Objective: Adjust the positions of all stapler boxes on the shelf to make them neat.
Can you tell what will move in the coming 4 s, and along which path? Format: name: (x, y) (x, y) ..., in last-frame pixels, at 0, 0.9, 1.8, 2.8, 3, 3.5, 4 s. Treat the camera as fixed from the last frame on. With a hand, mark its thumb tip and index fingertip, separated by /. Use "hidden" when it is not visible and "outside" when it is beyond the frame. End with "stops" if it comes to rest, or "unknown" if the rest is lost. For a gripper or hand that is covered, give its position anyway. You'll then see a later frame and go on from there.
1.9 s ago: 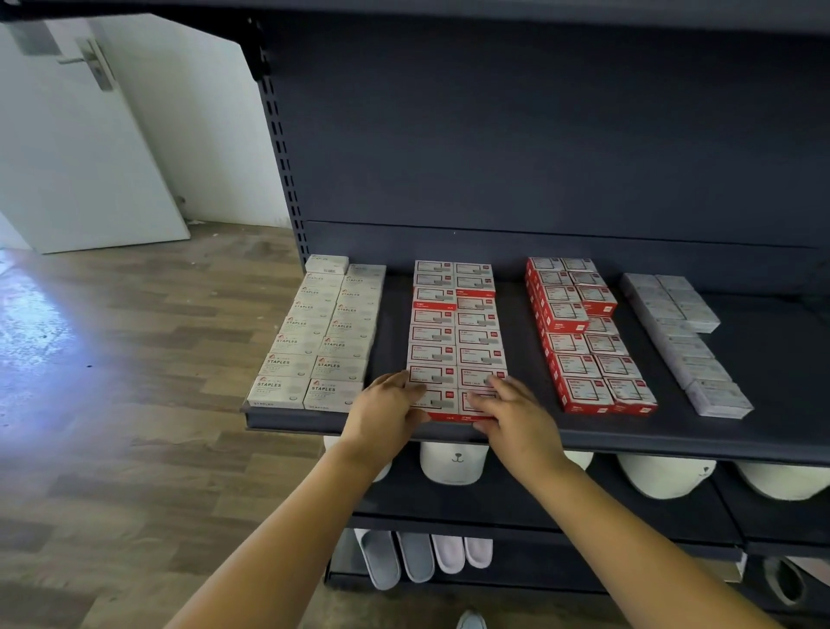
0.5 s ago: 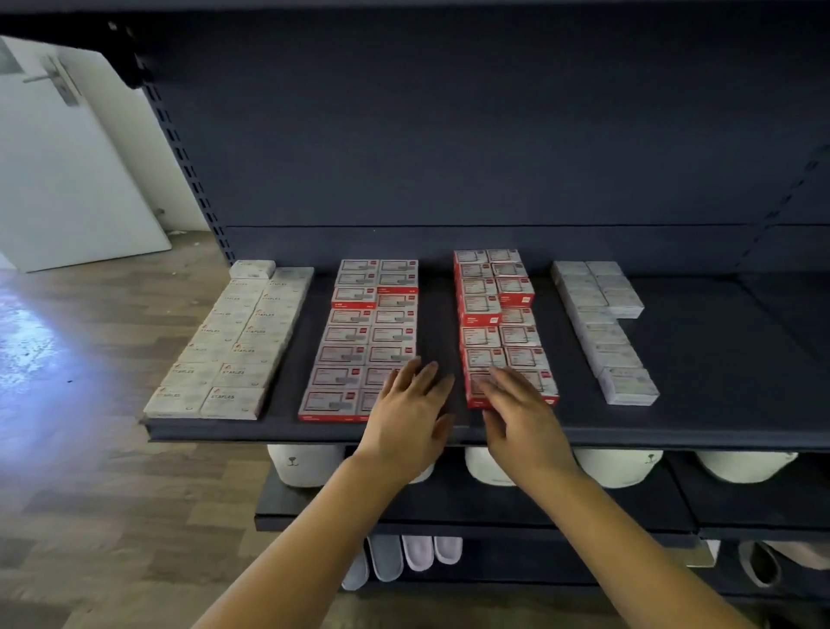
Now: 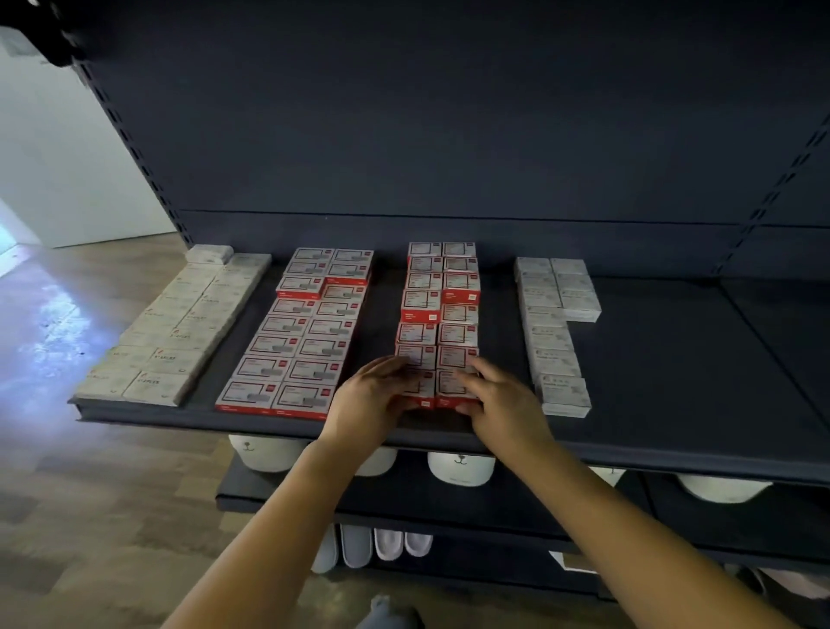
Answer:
left hand: (407, 419)/(421, 386) (414, 290)/(401, 278) (408, 260)/(399, 259) (412, 268)/(417, 274) (414, 267)/(415, 273) (422, 309)/(406, 279) (416, 382)/(420, 360)
right hand: (459, 400)/(452, 363) (457, 304)/(465, 291) (461, 258)/(474, 258) (473, 246)/(462, 274) (475, 247)/(463, 277) (435, 299)/(462, 282) (454, 420)/(447, 386)

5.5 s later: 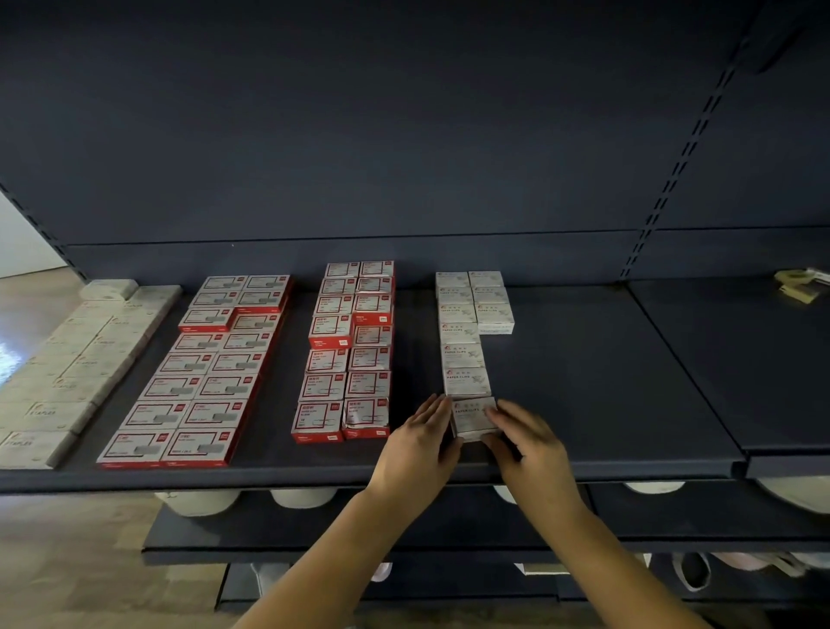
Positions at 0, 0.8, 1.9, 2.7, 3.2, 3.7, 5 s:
pair of small white staple boxes: (469, 401) (468, 398) (467, 399) (517, 362) (500, 351) stops
left hand: (463, 433)/(453, 383) (454, 437)/(452, 401) (465, 425)/(448, 376) (502, 388)/(500, 329) (477, 367)/(470, 327) (493, 351)/(451, 301) (475, 384)/(485, 346)
right hand: (489, 445)/(487, 412) (488, 439)/(489, 405) (476, 445)/(483, 394) (531, 402)/(534, 364) (508, 385)/(512, 351) (507, 333)/(512, 317) (502, 400)/(494, 370)

